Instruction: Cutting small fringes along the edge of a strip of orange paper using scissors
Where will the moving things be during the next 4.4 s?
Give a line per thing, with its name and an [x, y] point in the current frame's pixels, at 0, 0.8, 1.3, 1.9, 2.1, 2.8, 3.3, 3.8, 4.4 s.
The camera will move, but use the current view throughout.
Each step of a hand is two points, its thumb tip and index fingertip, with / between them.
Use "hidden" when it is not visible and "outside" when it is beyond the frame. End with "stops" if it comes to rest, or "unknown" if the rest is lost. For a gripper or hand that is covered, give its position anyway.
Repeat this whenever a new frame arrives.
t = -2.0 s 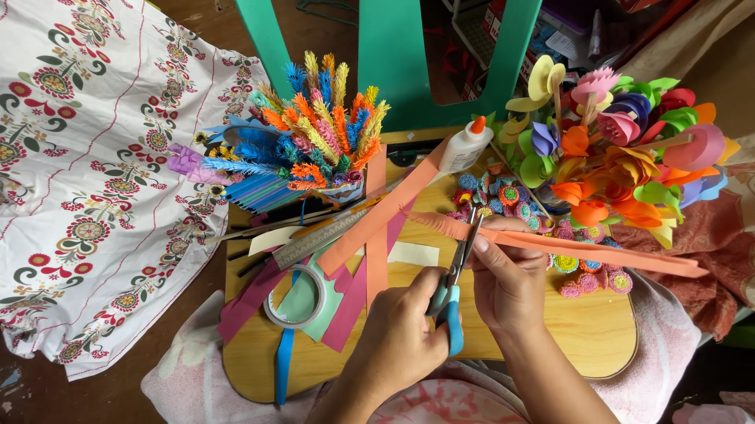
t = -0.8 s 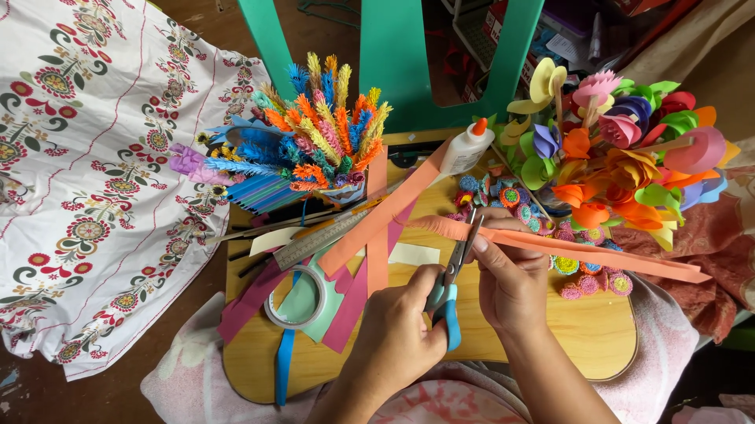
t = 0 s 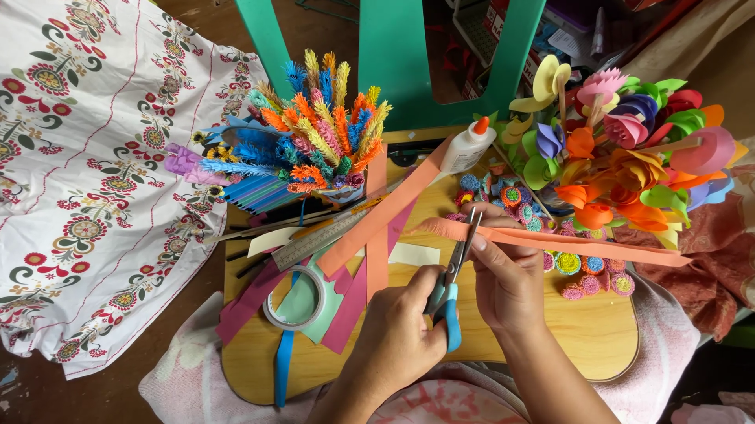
left hand: [438, 316]/[447, 287] [442, 317]/[450, 289] [442, 314]/[446, 289] [440, 314]/[449, 283] [445, 315]/[447, 290] [438, 317]/[449, 285] [449, 319]/[450, 291] [454, 323]/[451, 300] [443, 324]/[448, 298]

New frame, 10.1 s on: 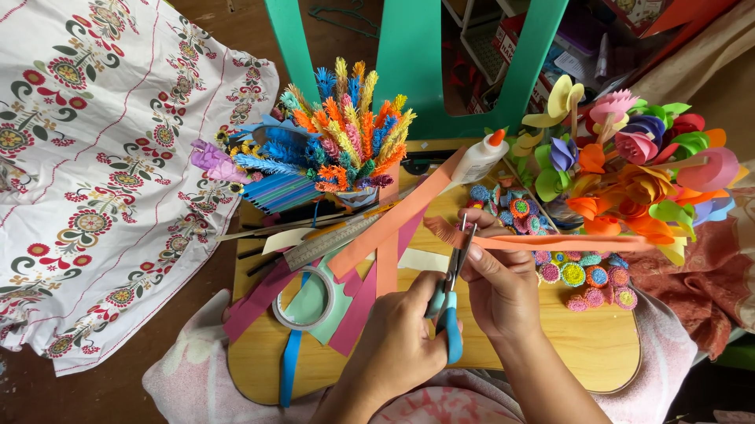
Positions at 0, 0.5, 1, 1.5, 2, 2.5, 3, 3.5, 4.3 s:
blue-handled scissors: [448, 285] [448, 285] [449, 286] [455, 291] [457, 299] [459, 303] [458, 300] [460, 293] [458, 292]
fringed orange paper strip: [536, 243] [535, 241] [536, 242] [537, 243] [545, 247] [548, 249] [548, 257] stops
left hand: [448, 325]/[448, 298] [446, 326]/[446, 303] [448, 326]/[450, 302] [440, 332]/[447, 286] [441, 343]/[456, 297] [461, 347]/[464, 300] [447, 344]/[459, 296] [456, 340]/[461, 296] [458, 326]/[457, 305]
right hand: [471, 251]/[469, 246] [469, 250]/[465, 245] [471, 251]/[466, 246] [497, 256]/[488, 247] [496, 258]/[492, 249] [495, 259]/[490, 248] [495, 261]/[490, 259] [490, 259]/[492, 257] [487, 257]/[487, 253]

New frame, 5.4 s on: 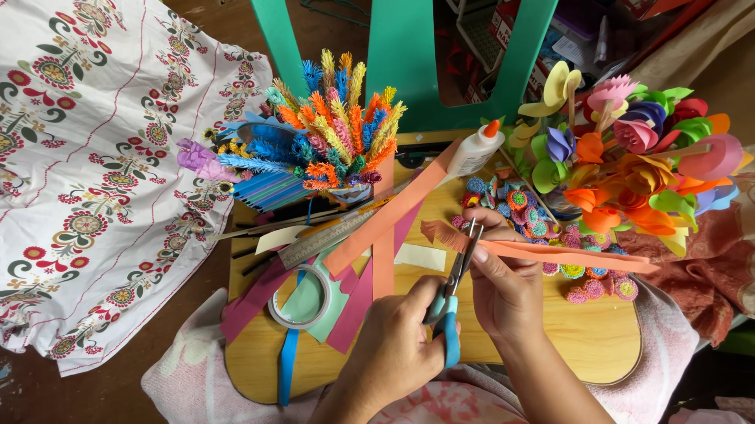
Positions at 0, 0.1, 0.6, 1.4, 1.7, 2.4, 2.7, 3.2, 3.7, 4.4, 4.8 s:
fringed orange paper strip: [537, 252] [542, 255] [534, 249] [530, 246] [535, 244] [525, 241] [531, 243] [534, 246] [535, 244] [534, 238] [528, 234]
left hand: [452, 325]/[450, 302] [449, 323]/[450, 298] [451, 321]/[449, 298] [440, 326]/[449, 286] [436, 322]/[449, 288] [443, 327]/[450, 293] [442, 313]/[445, 288] [441, 324]/[446, 288] [441, 325]/[450, 288] [437, 317]/[450, 284] [449, 313]/[451, 288]

